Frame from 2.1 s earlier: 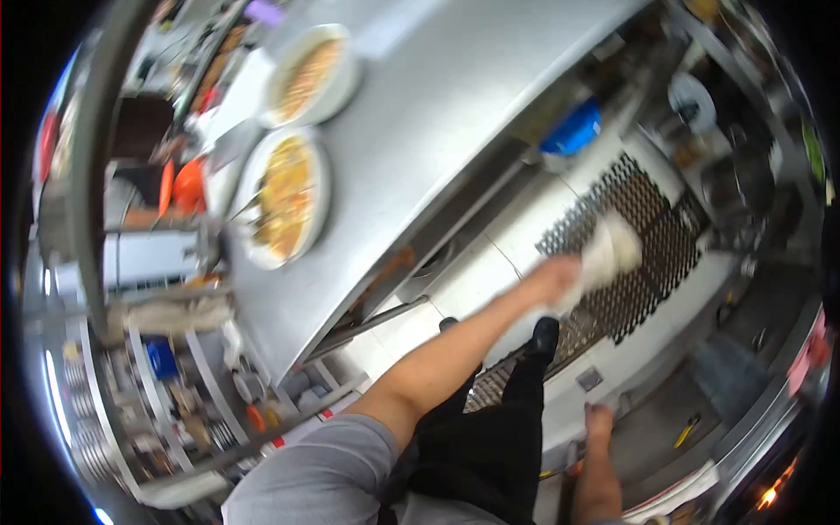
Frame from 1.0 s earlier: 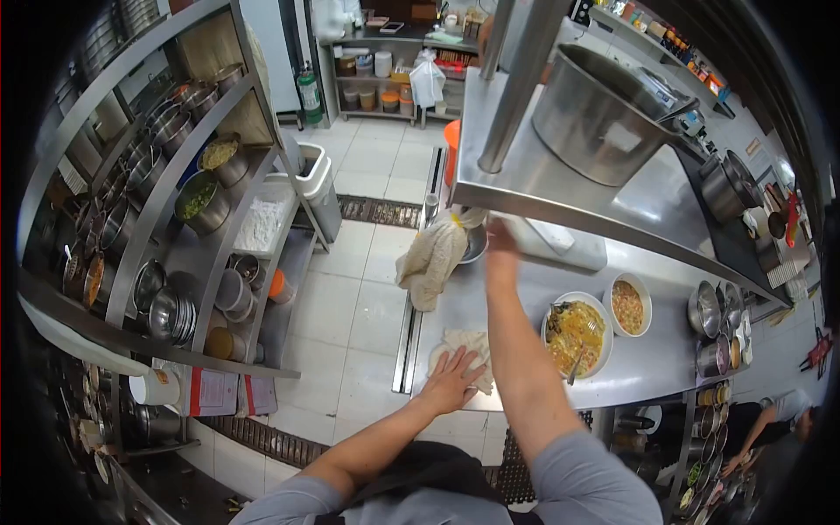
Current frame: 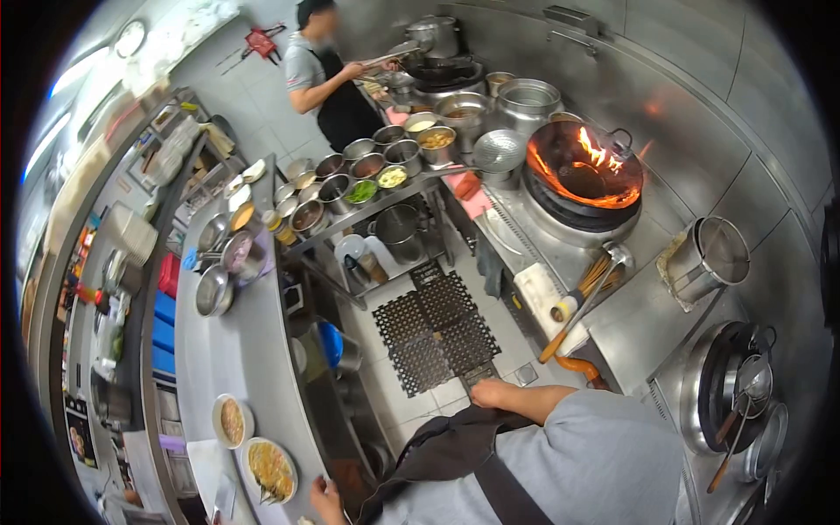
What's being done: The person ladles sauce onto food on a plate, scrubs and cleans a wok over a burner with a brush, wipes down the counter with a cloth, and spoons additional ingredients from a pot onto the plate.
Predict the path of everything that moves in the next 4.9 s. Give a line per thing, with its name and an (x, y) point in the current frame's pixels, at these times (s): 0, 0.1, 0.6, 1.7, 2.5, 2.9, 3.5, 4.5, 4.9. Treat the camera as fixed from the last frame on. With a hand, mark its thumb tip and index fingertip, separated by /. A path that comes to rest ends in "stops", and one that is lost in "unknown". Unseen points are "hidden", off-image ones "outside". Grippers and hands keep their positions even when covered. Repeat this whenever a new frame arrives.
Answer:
small red-orange cloth: (467, 185) (467, 185) (467, 185) (499, 165) (518, 168) (529, 176) (535, 179) (499, 141) (505, 137)
black wok with loop handles: (584, 164) (584, 164) (584, 164) (584, 164) (576, 160) (584, 175) (589, 168) (558, 156) (559, 152)
left hand: (335, 483)/(324, 477) (361, 445)/(350, 435) (440, 217)/(435, 206) (504, 161)/(506, 163) (526, 165)/(528, 162) (530, 171)/(534, 172) (537, 180)/(542, 178) (507, 140)/(512, 139) (509, 131)/(514, 131)
right hand: (475, 402)/(479, 399) (474, 377)/(477, 374) (516, 319)/(521, 327) (541, 191)/(545, 182) (517, 345)/(517, 347) (515, 353)/(515, 356) (504, 358)/(503, 362) (510, 328)/(518, 325) (498, 418)/(497, 418)

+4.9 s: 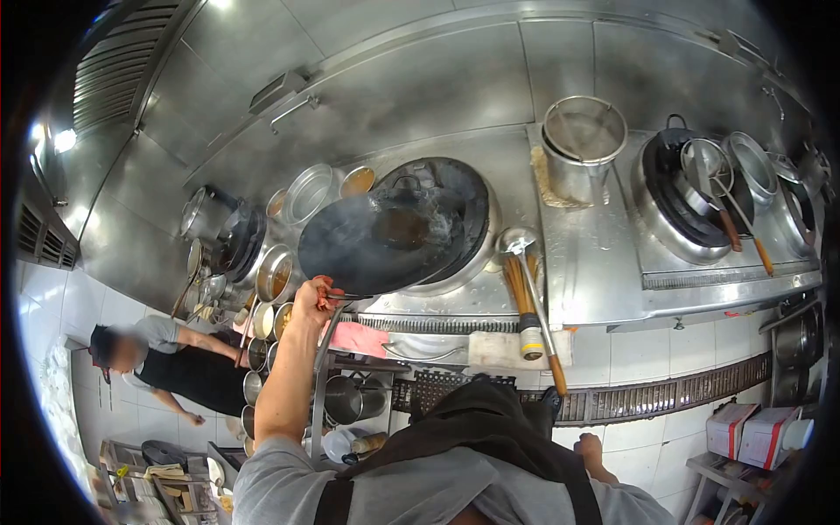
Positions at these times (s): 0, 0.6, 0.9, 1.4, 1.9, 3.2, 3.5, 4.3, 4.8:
small red-orange cloth: (329, 294) (386, 189) (440, 105) (522, 14) (480, 13) (380, 278) (369, 291) (347, 333) (347, 332)
black wok with loop handles: (381, 243) (465, 147) (504, 107) (539, 61) (507, 66) (407, 211) stops
long steel ladle with wooden handle: (538, 306) (538, 306) (538, 306) (538, 306) (538, 306) (547, 251) (472, 206) (292, 266) (293, 271)
left hand: (327, 286)/(329, 278) (381, 176)/(383, 171) (436, 89)/(436, 89) (513, 6)/(519, 10) outside (382, 273)/(383, 268) (366, 285)/(368, 287) (351, 337)/(339, 327) (351, 336)/(339, 324)
right hand: (579, 441)/(579, 440) (609, 442)/(608, 441) (608, 453)/(607, 455) (601, 470)/(599, 472) (608, 463)/(606, 465) (536, 332)/(542, 331) (468, 299)/(471, 295) (281, 279)/(283, 269) (277, 285)/(284, 279)

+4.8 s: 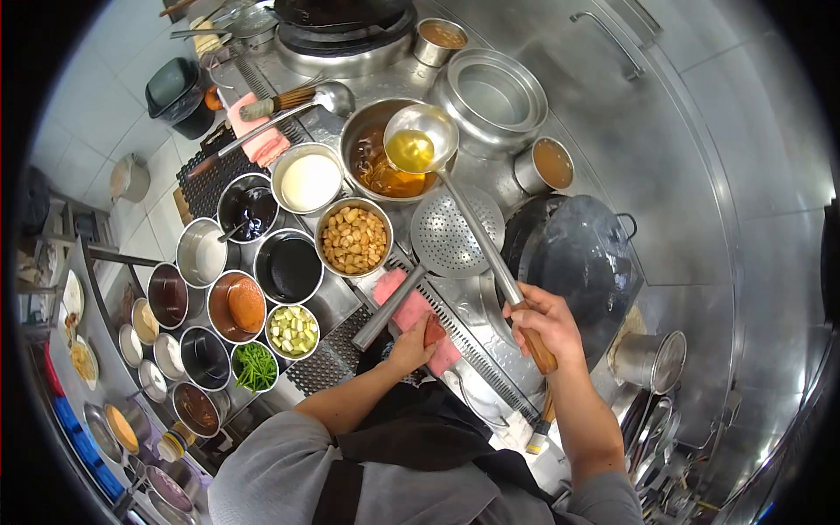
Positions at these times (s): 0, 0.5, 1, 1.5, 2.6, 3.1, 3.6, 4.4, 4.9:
off-white wiping cloth: hidden hidden hidden hidden outside outside (598, 473) (614, 497) (626, 509)
small red-orange cloth: (433, 331) (433, 329) (391, 365) (359, 397) hidden (434, 347) stops
long steel ladle with wooden handle: (483, 239) (586, 355) (618, 354) (579, 415) (551, 425) stops
left hand: (437, 343)/(428, 311) (438, 342)/(434, 311) (400, 372)/(388, 345) (370, 404)/(360, 384) (477, 447)/(474, 434) outside (580, 477)/(589, 468) (603, 496)/(610, 495) (618, 509)/(621, 511)
right hand: (518, 318)/(507, 289) (597, 453)/(592, 422) (597, 405)/(612, 390) (547, 461)/(568, 448) outside outside outside outside outside

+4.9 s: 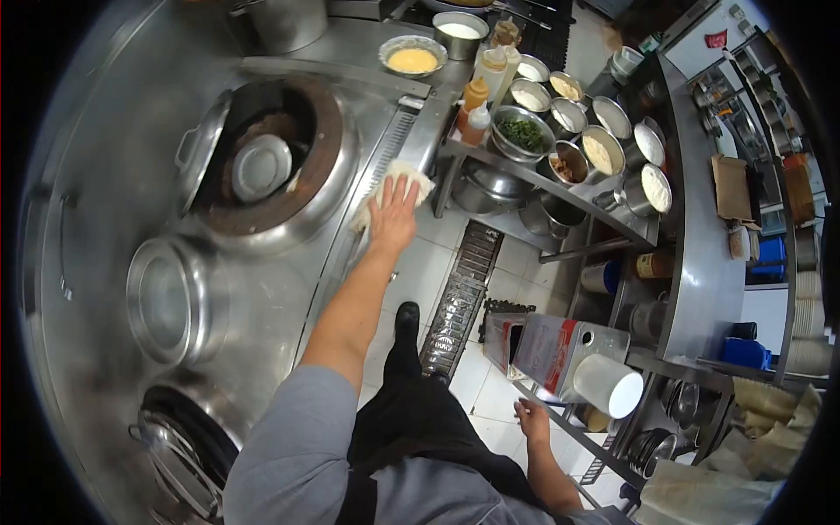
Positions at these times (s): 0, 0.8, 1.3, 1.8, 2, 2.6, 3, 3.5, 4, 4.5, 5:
off-white wiping cloth: (395, 188) (382, 191) (287, 493) outside outside outside outside outside outside outside outside
left hand: (406, 211)/(413, 183) (414, 217)/(410, 192) (308, 487)/(290, 483) outside outside outside outside outside outside outside outside
right hand: (516, 405)/(520, 402) (531, 386)/(532, 381) (488, 404)/(490, 394) (382, 487)/(385, 479) (354, 502)/(356, 495) (365, 499)/(370, 491) (373, 487)/(376, 479) (351, 514)/(348, 505) outside outside outside

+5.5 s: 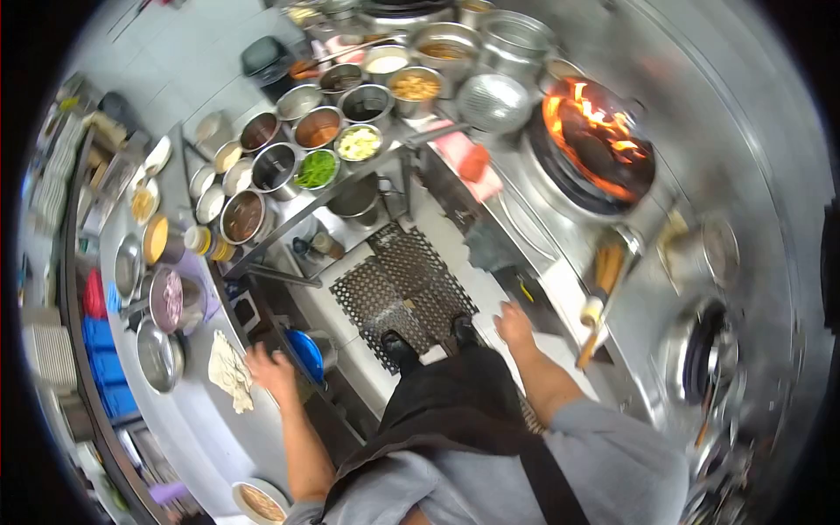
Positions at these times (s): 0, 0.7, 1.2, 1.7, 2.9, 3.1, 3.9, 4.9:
left hand: (276, 354)/(262, 344) outside unknown
right hand: (498, 318)/(503, 306) (454, 303)/(449, 293) (420, 396)/(413, 381) (415, 391)/(414, 386) outside outside outside outside

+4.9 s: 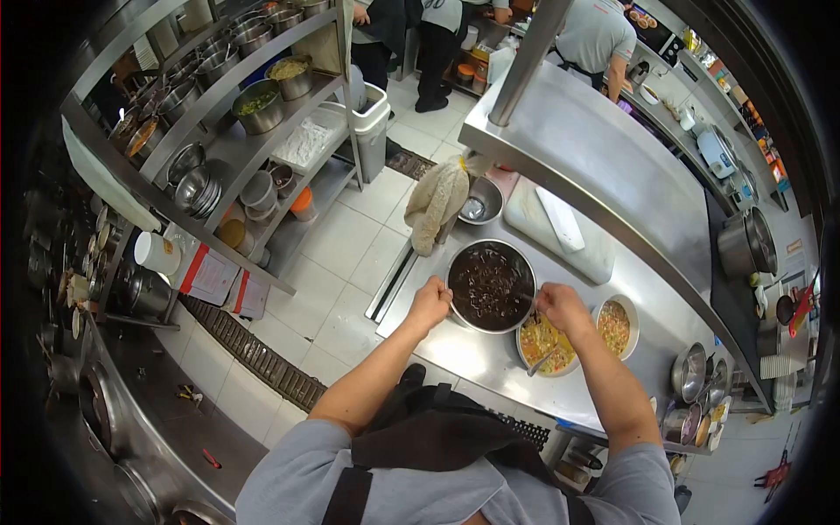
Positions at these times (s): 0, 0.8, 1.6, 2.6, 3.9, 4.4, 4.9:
metal sauce spoon: (524, 297) (519, 283) (503, 265) (514, 274) (507, 265) (518, 311) (532, 313)
right hand: (536, 301)/(542, 301) (528, 282)/(525, 279) (514, 273)/(510, 268) (518, 281)/(518, 280) (516, 280)/(512, 272) (529, 311)/(529, 310) (550, 339)/(559, 331)

